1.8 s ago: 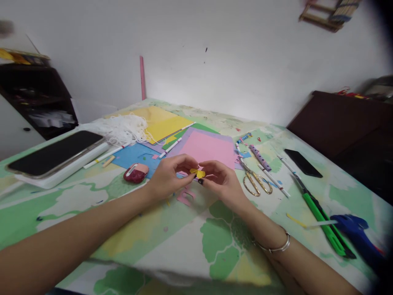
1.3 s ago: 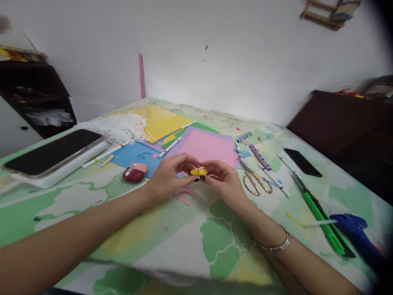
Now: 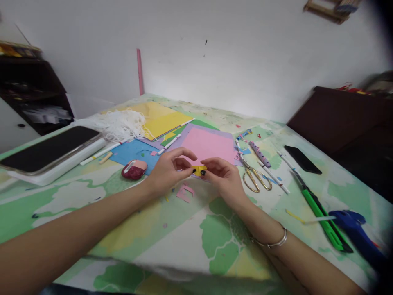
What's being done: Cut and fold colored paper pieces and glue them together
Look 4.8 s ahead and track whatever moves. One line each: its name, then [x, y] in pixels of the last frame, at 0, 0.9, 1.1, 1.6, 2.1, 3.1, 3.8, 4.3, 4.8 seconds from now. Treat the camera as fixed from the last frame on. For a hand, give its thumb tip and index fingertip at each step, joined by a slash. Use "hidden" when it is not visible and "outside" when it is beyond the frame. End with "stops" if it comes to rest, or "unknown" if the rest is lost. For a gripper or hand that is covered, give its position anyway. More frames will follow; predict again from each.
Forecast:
yellow folded paper flower: [199, 170] [198, 170] [199, 170] [199, 171] [199, 170] [197, 172] [201, 168] [201, 161] [201, 163]
left hand: [198, 170]/[198, 161] [200, 173]/[200, 172] [200, 171]/[200, 172] [197, 172]/[198, 172] [195, 169]/[197, 164] [195, 174]/[195, 166] [200, 169]/[201, 165] [197, 160]/[198, 156] [200, 162]/[197, 158]
right hand: [202, 173]/[202, 164] [201, 172]/[201, 172] [202, 170]/[200, 171] [202, 170]/[202, 172] [204, 172]/[201, 168] [202, 174]/[201, 167] [204, 169]/[204, 164] [202, 164]/[201, 160] [203, 167]/[203, 155]

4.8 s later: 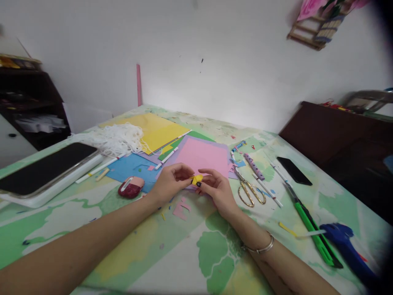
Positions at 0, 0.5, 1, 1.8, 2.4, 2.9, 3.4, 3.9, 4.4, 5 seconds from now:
right hand: [199, 185]/[200, 172] [196, 188]/[197, 180] [199, 187]/[198, 179] [200, 190]/[201, 181] [201, 185]/[202, 179] [201, 185]/[202, 182] [201, 184]/[202, 180] [201, 184]/[202, 173] [201, 184]/[202, 179] [202, 181]/[203, 179]

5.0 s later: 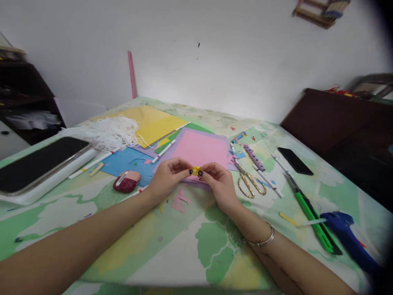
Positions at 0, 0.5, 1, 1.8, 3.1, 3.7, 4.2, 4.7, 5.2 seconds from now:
left hand: [194, 172]/[194, 169] [194, 171]/[191, 167] [193, 173]/[193, 168] [191, 172]/[190, 164] [192, 177]/[197, 176] [190, 170]/[192, 170] [192, 172]/[192, 164] [189, 172]/[191, 163] [188, 171]/[188, 160]

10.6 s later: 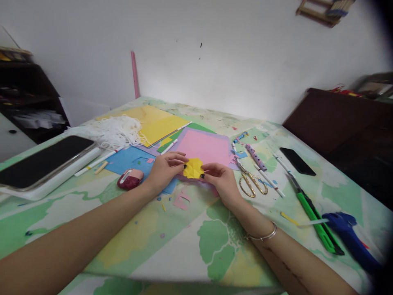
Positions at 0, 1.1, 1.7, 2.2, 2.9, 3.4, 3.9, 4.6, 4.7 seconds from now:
yellow folded paper flower: [193, 169] [165, 158] [165, 158] hidden hidden [162, 162] stops
pink paper sheets: [204, 150] [201, 157] [202, 156] [205, 155] [232, 149] [229, 151] [215, 158] [212, 165] [210, 165]
left hand: [187, 165]/[189, 162] [157, 156]/[165, 151] [155, 155]/[163, 149] [182, 178]/[186, 165] [185, 169]/[190, 153] [199, 168]/[196, 168] [200, 176]/[199, 172] [193, 193]/[191, 194] [191, 192]/[191, 196]
right hand: [202, 177]/[202, 169] [213, 181]/[210, 168] [217, 185]/[210, 170] [223, 178]/[216, 181] [272, 153]/[271, 149] [279, 147]/[282, 137] [201, 195]/[197, 184] [208, 189]/[204, 194] [208, 189]/[204, 194]

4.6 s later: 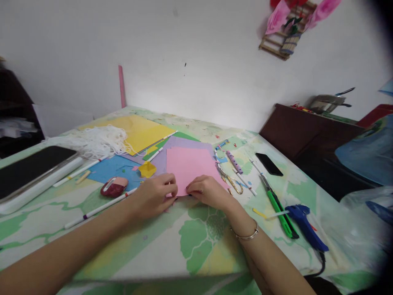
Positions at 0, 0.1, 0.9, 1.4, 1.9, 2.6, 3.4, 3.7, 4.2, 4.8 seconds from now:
left hand: [175, 196]/[174, 197] [173, 195]/[174, 199] [170, 197]/[171, 201] [169, 189]/[169, 192] [170, 186]/[170, 189] [170, 188]/[169, 190] [170, 187]/[169, 190] [169, 186]/[169, 189] [165, 186]/[166, 188] [167, 186]/[167, 182]
right hand: [190, 191]/[187, 196] [190, 192]/[187, 197] [198, 192]/[196, 199] [190, 184]/[188, 188] [190, 183]/[192, 185] [217, 187]/[213, 192] [187, 182]/[184, 182] stops

